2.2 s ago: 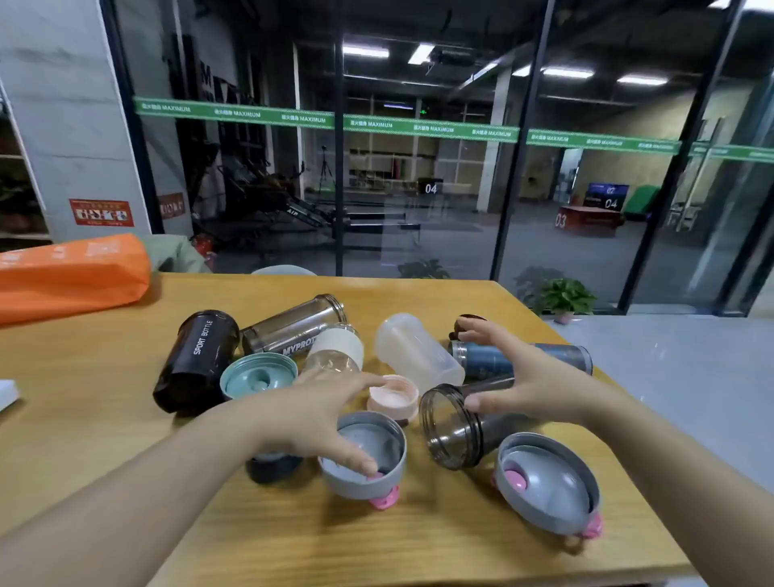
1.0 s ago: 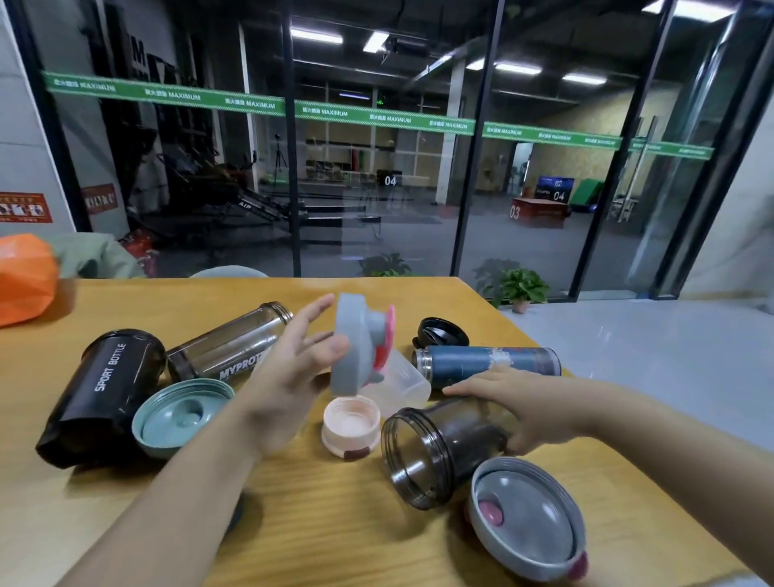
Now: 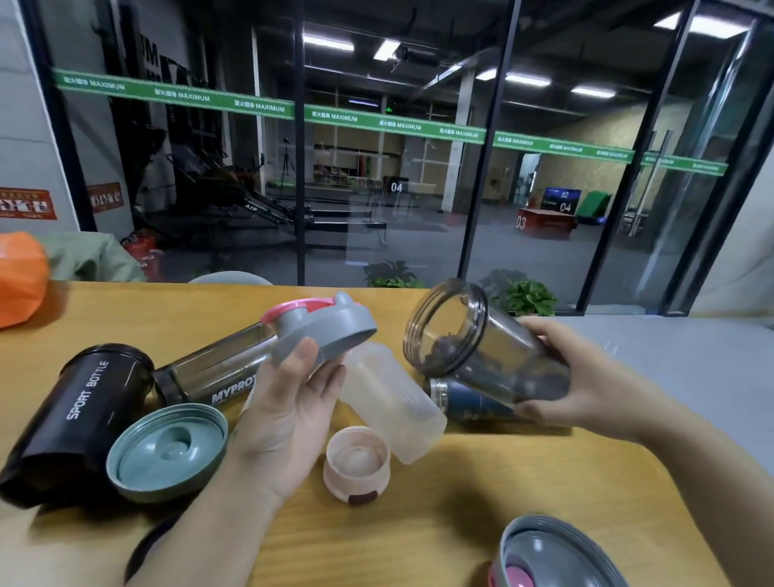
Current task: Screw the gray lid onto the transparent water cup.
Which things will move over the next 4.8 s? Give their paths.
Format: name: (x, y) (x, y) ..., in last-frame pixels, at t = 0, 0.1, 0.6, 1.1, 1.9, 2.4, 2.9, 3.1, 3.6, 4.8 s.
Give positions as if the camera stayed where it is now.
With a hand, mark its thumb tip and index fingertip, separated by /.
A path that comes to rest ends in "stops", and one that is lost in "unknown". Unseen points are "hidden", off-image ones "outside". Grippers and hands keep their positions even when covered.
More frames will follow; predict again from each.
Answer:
gray shaker lid with pink flip cap: (321, 328) (308, 325) (269, 315) (332, 273) (319, 278) (311, 287) (323, 272) (325, 270) (318, 279) (294, 272)
smoky transparent Myprotein cup: (486, 346) (467, 329) (436, 309) (415, 306) (397, 305) (392, 309) (398, 308) (400, 310) (398, 322) (394, 303)
left hand: (314, 348)/(324, 310) (302, 350)/(314, 306) (294, 345)/(297, 308) (361, 283)/(349, 268) (341, 278)/(341, 271) (341, 279)/(329, 270) (355, 282)/(348, 267) (356, 285)/(348, 262) (362, 287)/(351, 281) (328, 272)/(332, 267)
right hand: (511, 415)/(499, 328) (487, 398)/(485, 313) (464, 364)/(455, 286) (434, 360)/(424, 279) (416, 360)/(406, 275) (413, 355)/(406, 279) (410, 364)/(400, 279) (409, 364)/(399, 289) (425, 339)/(425, 313) (451, 298)/(433, 325)

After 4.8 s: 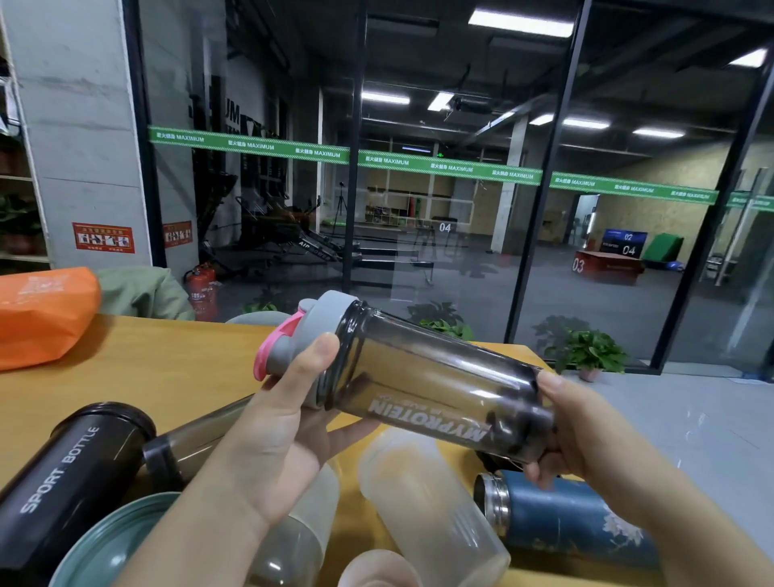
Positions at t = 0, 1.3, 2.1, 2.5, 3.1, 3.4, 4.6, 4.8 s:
gray shaker lid with pink flip cap: (308, 343) (295, 344) (316, 333) (292, 346) (292, 349) (294, 343) (290, 342) (301, 344)
smoky transparent Myprotein cup: (440, 385) (427, 385) (449, 385) (424, 370) (422, 382) (427, 380) (432, 380) (436, 384)
left hand: (348, 352)/(362, 331) (329, 331)/(337, 328) (355, 343)/(353, 314) (321, 331)/(329, 325) (324, 327)/(341, 330) (326, 329)/(343, 326) (317, 315)/(347, 321) (329, 322)/(347, 319)
right hand: (524, 390)/(492, 414) (489, 472)/(477, 374) (521, 371)/(471, 451) (471, 440)/(495, 327) (490, 457)/(498, 365) (511, 410)/(477, 376) (475, 462)/(508, 333) (484, 456)/(509, 338)

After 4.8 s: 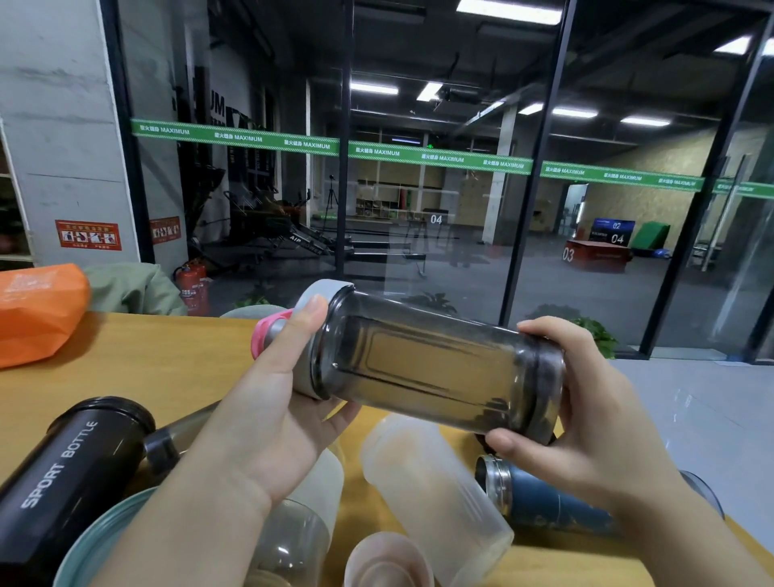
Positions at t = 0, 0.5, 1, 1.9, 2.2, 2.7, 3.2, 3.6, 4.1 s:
gray shaker lid with pink flip cap: (302, 330) (300, 320) (315, 292) (297, 325) (301, 316) (310, 293) (305, 295) (303, 290) (311, 289)
left hand: (331, 307)/(348, 306) (334, 312)/(343, 305) (347, 316)/(349, 282) (324, 301)/(337, 292) (342, 305)/(352, 293) (339, 317)/(353, 276) (342, 309)/(349, 283) (351, 311)/(339, 266) (361, 316)/(346, 264)
right hand: (491, 432)/(511, 318) (483, 365)/(469, 388) (509, 344)/(479, 455) (505, 429)/(517, 344) (505, 415)/(498, 360) (544, 364)/(481, 417) (504, 411)/(468, 357) (521, 399)/(456, 399) (531, 370)/(470, 414)

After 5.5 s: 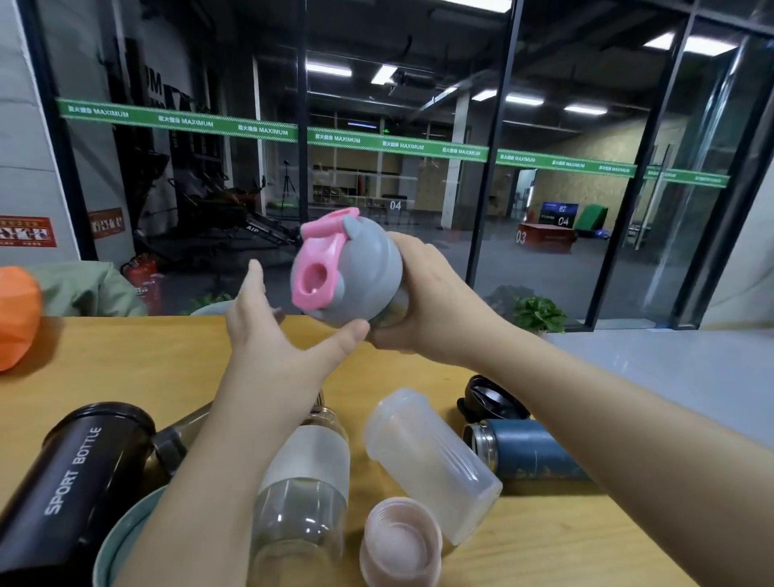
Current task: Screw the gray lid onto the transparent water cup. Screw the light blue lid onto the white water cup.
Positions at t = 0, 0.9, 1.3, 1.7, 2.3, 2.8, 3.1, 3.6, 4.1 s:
gray shaker lid with pink flip cap: (346, 269) (425, 288) (420, 295) (425, 295) stops
smoky transparent Myprotein cup: (393, 303) (416, 348) (413, 355) (415, 355) (448, 381) stops
light blue shaker lid: (123, 536) (123, 536) (123, 536) (123, 536) (123, 536) (174, 568) (179, 559) (179, 555) (232, 490)
frosted white plastic cup: (431, 464) (431, 464) (431, 464) (431, 464) (431, 464) (426, 462) (424, 455) (425, 451) (448, 405)
left hand: (364, 321)/(256, 248) (331, 382)/(274, 337) (334, 395)/(283, 352) (338, 401)/(294, 356) (283, 393)/(269, 347) (264, 556)/(238, 429) (251, 568)/(212, 451) (247, 562)/(211, 456) (310, 476)/(275, 371)
right hand: (362, 334)/(363, 242) (399, 331)/(433, 308) (394, 336)/(430, 317) (398, 333)/(431, 317) (414, 375)/(442, 333) (444, 502)/(452, 422) (435, 530)/(461, 446) (450, 493)/(477, 469) (471, 419)/(485, 415)

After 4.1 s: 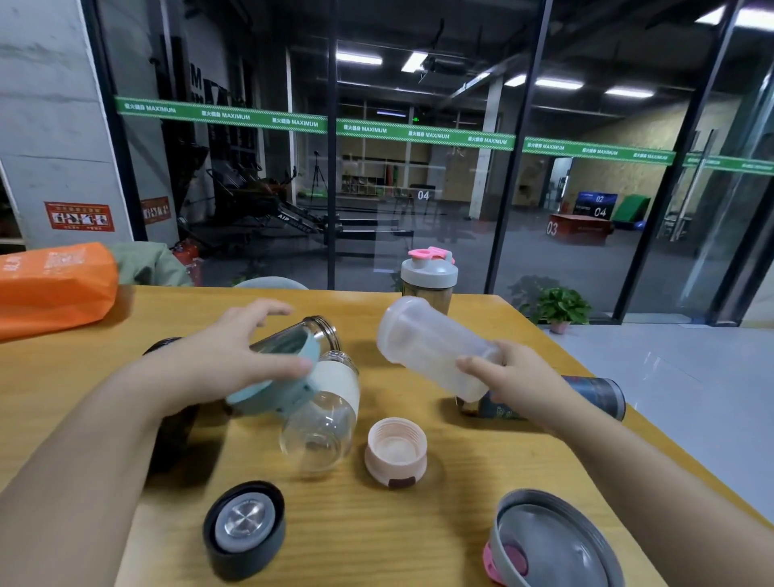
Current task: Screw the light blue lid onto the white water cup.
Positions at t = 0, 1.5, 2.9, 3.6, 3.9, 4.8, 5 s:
light blue shaker lid: (276, 375) (361, 317) (389, 343) (392, 345) (384, 342) stops
frosted white plastic cup: (438, 349) (450, 358) (460, 370) (462, 367) (452, 360) stops
left hand: (326, 370)/(304, 310) (351, 317)/(361, 314) (421, 364)/(407, 334) (428, 364)/(403, 333) (420, 364)/(392, 327) (410, 363)/(406, 333) (416, 356)/(400, 330)
right hand: (452, 355)/(467, 357) (505, 400)/(484, 340) (503, 339)/(474, 355) (512, 352)/(462, 396) (484, 417)/(484, 334) (485, 401)/(473, 343) (488, 410)/(481, 338)

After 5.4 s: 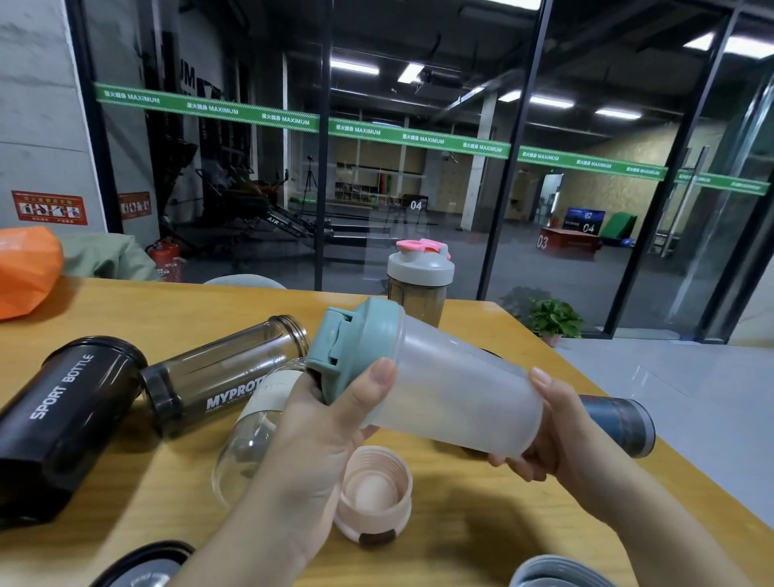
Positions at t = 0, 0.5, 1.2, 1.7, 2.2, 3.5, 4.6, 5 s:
light blue shaker lid: (356, 347) (341, 346) (353, 351) (340, 350) (346, 349) (447, 291) (540, 299) (542, 304)
frosted white plastic cup: (457, 387) (443, 380) (452, 390) (437, 387) (444, 396) (494, 346) (532, 354) (532, 357)
left hand: (411, 381)/(390, 334) (375, 364)/(373, 333) (386, 371)/(385, 338) (373, 369)/(368, 338) (382, 369)/(383, 341) (420, 419)/(367, 329) (423, 488)/(438, 407) (438, 489)/(433, 406)
right hand: (517, 366)/(457, 406) (485, 460)/(486, 346) (524, 388)/(472, 471) (460, 469)/(472, 361) (501, 447)/(465, 383) (454, 374)/(481, 271) (511, 344)/(544, 320) (514, 345)/(540, 329)

